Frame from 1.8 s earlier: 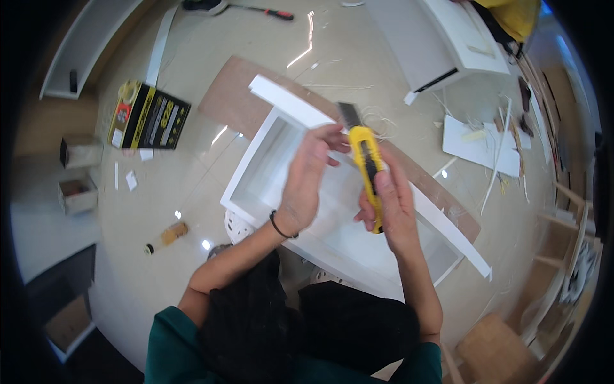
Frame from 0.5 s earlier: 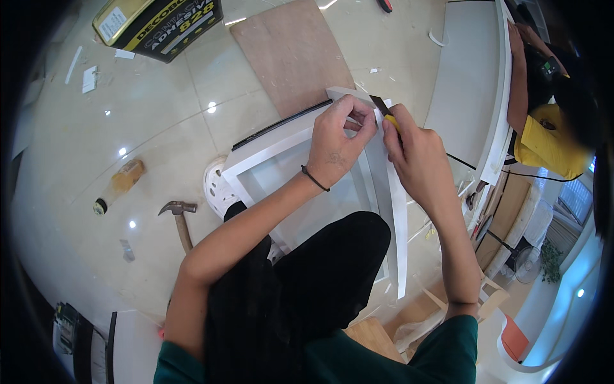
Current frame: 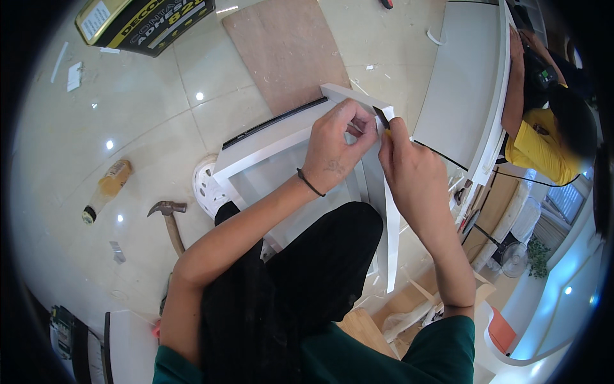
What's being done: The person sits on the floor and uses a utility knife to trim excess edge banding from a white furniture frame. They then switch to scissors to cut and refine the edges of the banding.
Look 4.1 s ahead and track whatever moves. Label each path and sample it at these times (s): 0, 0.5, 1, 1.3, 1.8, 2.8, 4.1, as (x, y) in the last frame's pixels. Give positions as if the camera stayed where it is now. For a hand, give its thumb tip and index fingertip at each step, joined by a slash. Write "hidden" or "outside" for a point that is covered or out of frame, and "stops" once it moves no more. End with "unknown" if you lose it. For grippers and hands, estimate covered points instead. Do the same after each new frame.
yellow utility knife: (386, 127) (385, 123) (385, 121) (383, 120) (375, 116) (409, 127) (391, 129)
left hand: (372, 126)/(367, 121) (373, 130)/(366, 128) (377, 131)/(367, 129) (376, 128)/(366, 129) (366, 122)/(359, 122) (363, 118)/(364, 112) (371, 126)/(370, 122)
right hand: (384, 141)/(393, 132) (382, 141)/(394, 135) (381, 139)/(391, 127) (379, 133)/(392, 131) (371, 134)/(389, 126) (406, 145)/(416, 140) (390, 142)/(399, 134)

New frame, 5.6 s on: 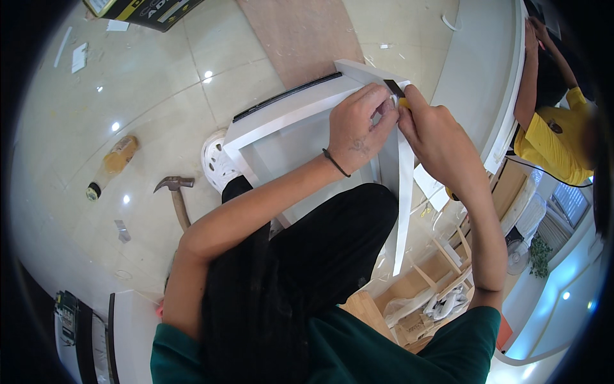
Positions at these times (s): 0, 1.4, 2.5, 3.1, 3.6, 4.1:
yellow utility knife: (402, 101) (410, 116) (406, 115) (420, 122) (409, 123) (408, 123)
right hand: (400, 111)/(407, 102) (406, 125)/(413, 118) (400, 126)/(409, 121) (409, 130)/(416, 124) (404, 130)/(412, 128) (403, 133)/(411, 128)

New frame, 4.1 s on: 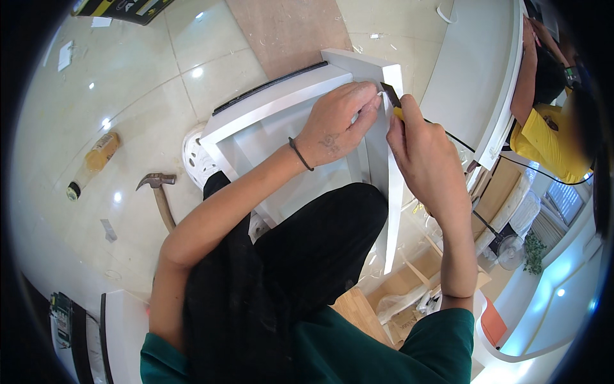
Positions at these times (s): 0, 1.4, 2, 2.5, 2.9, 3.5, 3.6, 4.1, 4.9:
yellow utility knife: (398, 112) (401, 121) (399, 119) (397, 117) (404, 125) stops
thin white edge banding strip: (379, 94) (381, 101) (380, 103) (379, 104) (370, 113) (384, 108) stops
left hand: (378, 102)/(361, 107) (379, 109)/(372, 110) (377, 111)/(374, 107) (373, 114)/(372, 110) (375, 117)/(370, 112) (381, 113)/(378, 111) (380, 113)/(379, 111) stops
right hand: (392, 123)/(402, 118) (395, 130)/(402, 124) (393, 132)/(404, 129) (390, 125)/(401, 123) (395, 131)/(407, 129) (397, 135)/(404, 129) (397, 136)/(404, 130) (398, 133)/(405, 124) (397, 137)/(406, 131)

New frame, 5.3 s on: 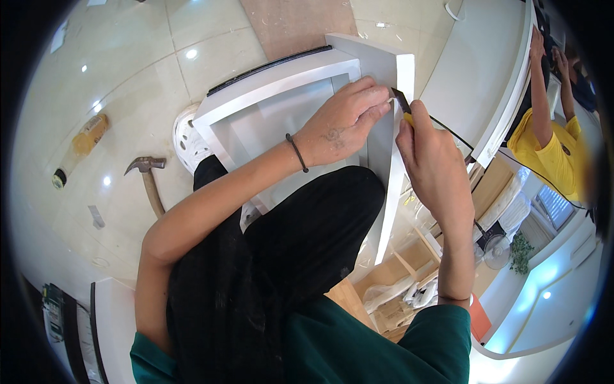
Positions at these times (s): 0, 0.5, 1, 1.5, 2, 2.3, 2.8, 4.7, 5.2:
yellow utility knife: (407, 116) (402, 109) (426, 130) (417, 133) (411, 123) (408, 120) (407, 119) (411, 137) (408, 131)
thin white edge banding strip: (390, 100) (388, 108) (376, 108) (388, 103) (389, 103) (390, 103) (389, 105) (389, 112) (387, 110)
left hand: (387, 108)/(380, 106) (381, 117)/(379, 118) (388, 114)/(391, 103) (389, 109)/(390, 101) (389, 108)/(383, 107) (389, 108)/(379, 110) (386, 109)/(378, 112) (390, 117)/(380, 119) (391, 116)/(377, 118)
right hand: (400, 126)/(412, 124) (395, 119)/(407, 119) (417, 135)/(425, 129) (408, 138)/(411, 131) (404, 130)/(411, 126) (405, 130)/(415, 125) (402, 128)/(414, 128) (404, 146)/(413, 140) (403, 142)/(413, 141)

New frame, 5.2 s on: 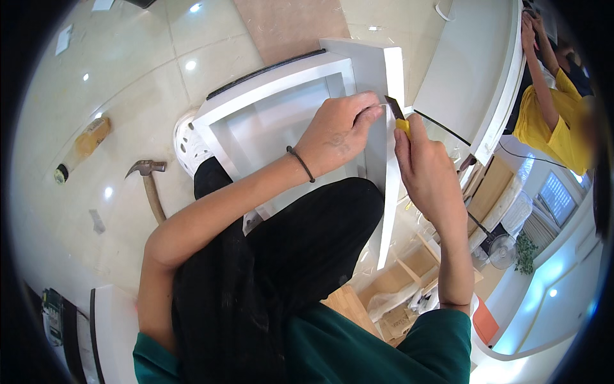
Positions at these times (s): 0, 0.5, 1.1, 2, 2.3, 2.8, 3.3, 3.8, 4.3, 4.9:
yellow utility knife: (402, 125) (401, 122) (395, 117) (400, 155) (408, 132) (398, 123) (399, 127) (397, 126) (392, 121) (410, 144)
thin white edge banding strip: (380, 106) (381, 109) (379, 113) (372, 108) (376, 108) (379, 110) (380, 113) (378, 116) (377, 119) (384, 114)
left hand: (384, 111)/(371, 114) (383, 115)/(370, 119) (375, 121)/(362, 123) (381, 113)/(379, 107) (378, 111)/(371, 111) (374, 118)/(359, 123) (373, 121)/(357, 127) (369, 124)/(358, 127) (362, 128)/(357, 129) (383, 120)/(379, 115)
right hand: (397, 135)/(407, 135) (394, 130)/(406, 131) (390, 124)/(401, 125) (394, 156)/(395, 146) (401, 140)/(406, 134) (393, 134)/(404, 129) (397, 139)/(402, 129) (392, 137)/(399, 128) (389, 131)/(397, 123) (405, 149)/(409, 141)

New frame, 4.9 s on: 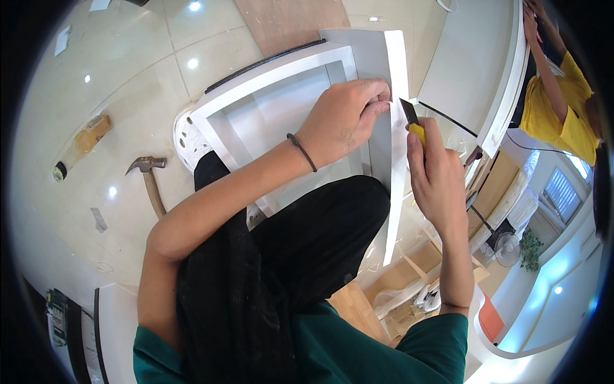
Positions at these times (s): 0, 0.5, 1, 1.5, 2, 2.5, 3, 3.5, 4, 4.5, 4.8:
yellow utility knife: (415, 132) (406, 120) (403, 119) (401, 117) (399, 115) (394, 112) (462, 149) (411, 172) (407, 174) (407, 195) (418, 192)
white drawer frame: (286, 130) (286, 130) (286, 130) (286, 130) (286, 130) (286, 130) (286, 130) (334, 178) (331, 169) (344, 160) (350, 156)
thin white edge banding strip: (387, 102) (385, 104) (384, 106) (384, 107) (384, 108) (381, 112) (376, 104) (348, 107) (356, 101) (379, 96) (390, 93)
left hand: (386, 108)/(382, 103) (388, 107)/(379, 114) (385, 109)/(377, 115) (387, 111)/(376, 117) (382, 113)/(373, 118) (378, 118)/(369, 122) (372, 113)/(368, 109) (368, 91)/(359, 86) (375, 81)/(360, 87) (407, 82)/(385, 84) (420, 82)/(402, 81)
right hand: (410, 138)/(414, 130) (400, 129)/(408, 123) (399, 131)/(408, 123) (397, 128)/(404, 120) (397, 125)/(404, 116) (392, 123)/(400, 117) (446, 141)/(448, 136) (406, 172)/(414, 168) (401, 174)/(410, 168) (395, 182)/(409, 186) (401, 178)/(409, 184)

